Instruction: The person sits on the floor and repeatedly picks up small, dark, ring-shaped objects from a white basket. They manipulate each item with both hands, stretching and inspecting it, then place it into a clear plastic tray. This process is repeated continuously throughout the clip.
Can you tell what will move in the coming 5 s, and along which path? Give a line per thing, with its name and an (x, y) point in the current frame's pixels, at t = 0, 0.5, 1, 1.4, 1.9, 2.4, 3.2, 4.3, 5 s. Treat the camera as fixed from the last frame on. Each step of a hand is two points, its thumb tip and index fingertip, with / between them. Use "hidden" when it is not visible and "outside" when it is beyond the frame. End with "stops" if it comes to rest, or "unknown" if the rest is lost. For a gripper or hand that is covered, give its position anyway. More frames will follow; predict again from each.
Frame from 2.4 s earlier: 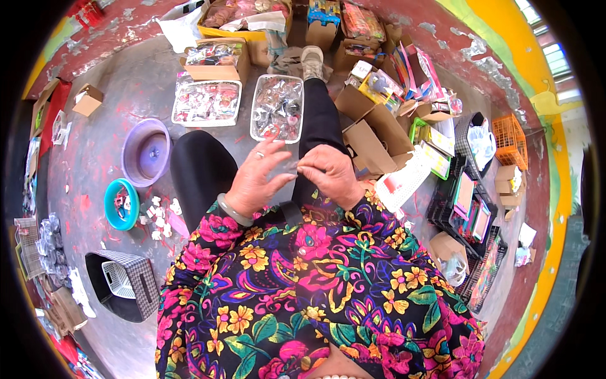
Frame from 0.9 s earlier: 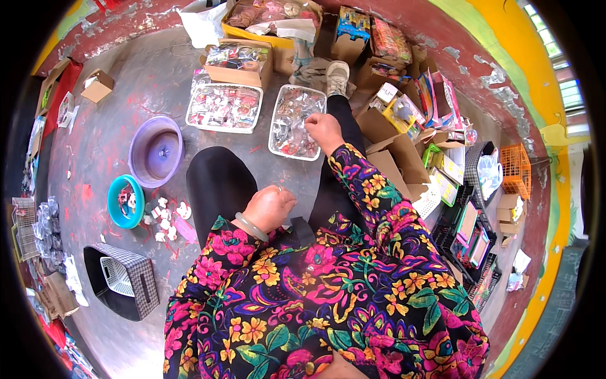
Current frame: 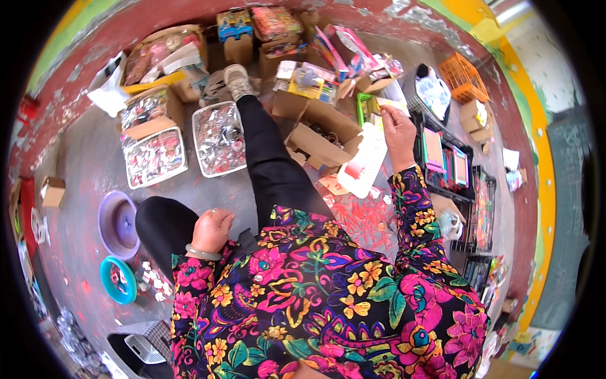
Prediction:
small clear self-seal plastic bag: hidden hidden hidden hidden hidden hidden (351, 168) (266, 163) (244, 203)
left hand: (230, 217)/(229, 217) (229, 217)/(227, 217) (230, 217)/(227, 218) (228, 217)/(226, 219) (230, 218)/(227, 219) (230, 218)/(227, 219) (229, 218)/(227, 219) (236, 210)/(230, 194) (243, 212)/(240, 206)
right hand: (385, 113)/(384, 108) (355, 173)/(358, 166) (348, 172)/(349, 171) (342, 167)/(353, 164) (354, 160)/(352, 166) (357, 163)/(358, 161) (354, 163)/(358, 164) (279, 168)/(280, 166) (252, 200)/(248, 196)

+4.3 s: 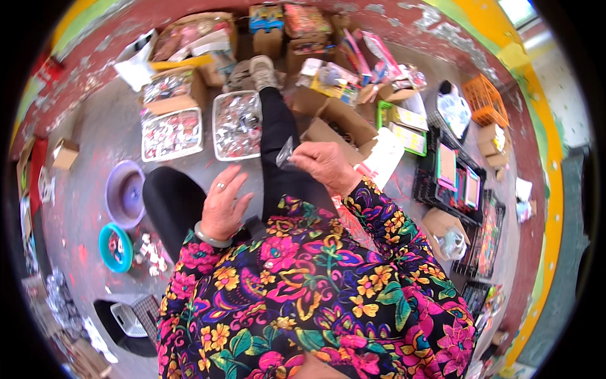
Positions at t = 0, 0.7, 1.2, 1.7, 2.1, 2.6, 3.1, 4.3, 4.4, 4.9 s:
small clear self-seal plastic bag: (285, 153) (257, 189) (256, 191) (253, 185) (245, 182) (241, 182) (248, 183) (246, 191) (247, 190) (251, 189)
left hand: (248, 195)/(245, 178) (254, 199)/(253, 192) (258, 197)/(260, 190) (252, 190)/(259, 182) (240, 180)/(252, 171) (234, 178)/(246, 169) (243, 183)/(250, 174) (247, 196)/(249, 183) stops
right hand: (297, 159)/(298, 158) (265, 187)/(262, 183) (261, 188)/(258, 185) (257, 184)/(256, 172) (252, 187)/(247, 182) (249, 186)/(241, 180) (251, 192)/(249, 187) (254, 197)/(251, 193) (255, 196)/(251, 191) (345, 132)/(343, 129)

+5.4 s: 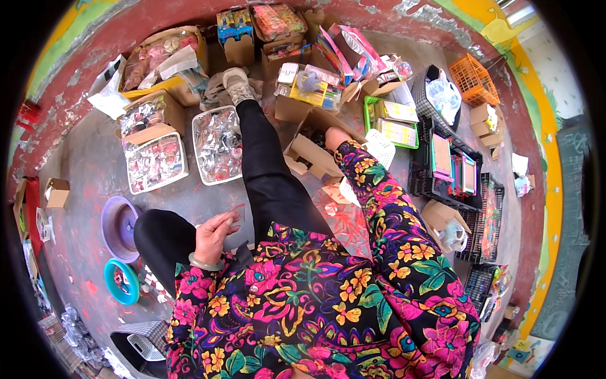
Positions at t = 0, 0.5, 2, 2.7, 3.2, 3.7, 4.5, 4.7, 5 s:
small clear self-seal plastic bag: (236, 215) (234, 215) (213, 206) (237, 217) (251, 214) (248, 212) (246, 217) (242, 220) (240, 222)
dark elastic hair tie: hidden (334, 137) (256, 253) (241, 230) (251, 228) (254, 223) (238, 210) (239, 214) (238, 217)
left hand: (228, 220)/(233, 213) (228, 220)/(233, 214) (210, 212)/(217, 205) (232, 218)/(242, 215) (243, 219)/(254, 218) (241, 217)/(250, 216) (240, 220)/(247, 213) (241, 222)/(248, 211) (239, 219)/(246, 208)
right hand: (328, 141)/(329, 140) (334, 131)/(332, 131) (258, 258)/(255, 257) (237, 209)/(235, 216) (264, 229)/(256, 220) (259, 217)/(255, 211) (242, 203)/(243, 200) (242, 209)/(242, 205) (244, 217)/(245, 213)

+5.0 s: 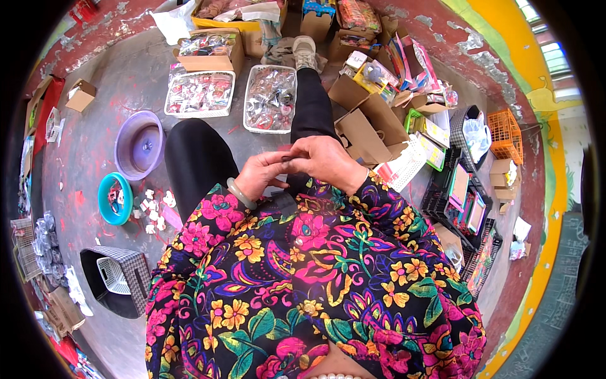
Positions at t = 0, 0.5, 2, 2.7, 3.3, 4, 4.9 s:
small clear self-seal plastic bag: (287, 165) (291, 164) (285, 167) (286, 161) (281, 161) (275, 149) (280, 156)
left hand: (285, 162)/(294, 155) (283, 160)/(290, 157) (288, 167)/(292, 159) (282, 158)/(288, 153) (275, 150)/(287, 146) (257, 140)/(270, 132) (272, 152)/(278, 147)
right hand: (297, 160)/(296, 157) (301, 148)/(298, 143) (292, 163)/(290, 162) (297, 149)/(293, 143) (290, 155)/(286, 149) (291, 144)/(291, 126) (290, 151)/(286, 143)

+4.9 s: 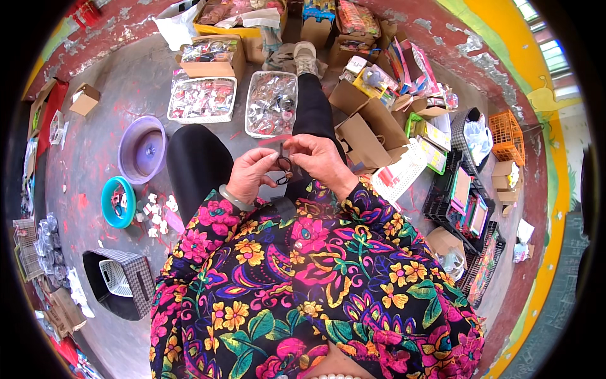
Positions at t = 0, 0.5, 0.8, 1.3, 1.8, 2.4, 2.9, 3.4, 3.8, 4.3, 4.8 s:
small clear self-seal plastic bag: (280, 161) (286, 169) (283, 167) (281, 167) (287, 157) (283, 155) (280, 173) (282, 169) (284, 166) (290, 167) (282, 177)
dark elastic hair tie: (283, 169) (287, 175) (285, 174) (281, 174) (285, 158) (281, 158) (278, 186) (281, 176) (282, 174) (287, 180) (282, 182)
left hand: (273, 157)/(279, 152) (275, 158)/(284, 156) (275, 156)/(281, 153) (275, 155)/(280, 156) (282, 172)/(286, 166) (284, 173)/(283, 167) (282, 162)/(285, 157) (280, 158)/(286, 151) (270, 148)/(279, 146) (268, 148)/(280, 148) (280, 154)/(290, 151)
right hand: (290, 156)/(286, 148) (290, 150)/(288, 152) (287, 150)/(286, 151) (286, 154)/(285, 153) (295, 136)/(290, 137) (293, 141)/(286, 139) (286, 152)/(283, 151) (289, 151)/(286, 149) (293, 144)/(288, 143) (300, 143)/(295, 132) (287, 160)/(285, 148)

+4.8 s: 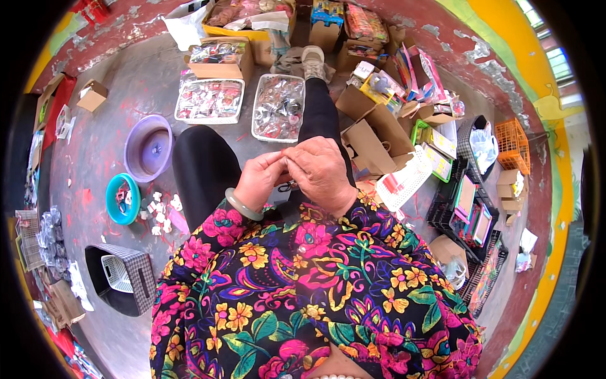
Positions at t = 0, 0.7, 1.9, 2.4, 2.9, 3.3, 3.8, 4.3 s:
thin red adhesive backing strip: hidden hidden hidden (299, 165) (381, 162) (415, 214) hidden hidden
left hand: (284, 159)/(294, 155) (286, 171)/(291, 165) (285, 173)/(291, 166) (290, 171)/(299, 166) (278, 166)/(288, 164) (272, 164)/(282, 162) stops
right hand: (292, 164)/(290, 153) (293, 168)/(293, 164) (296, 169)/(295, 166) (305, 161)/(302, 162) (396, 160)/(393, 158) (425, 212)/(421, 212) (407, 224)/(411, 218) (413, 229)/(415, 225)

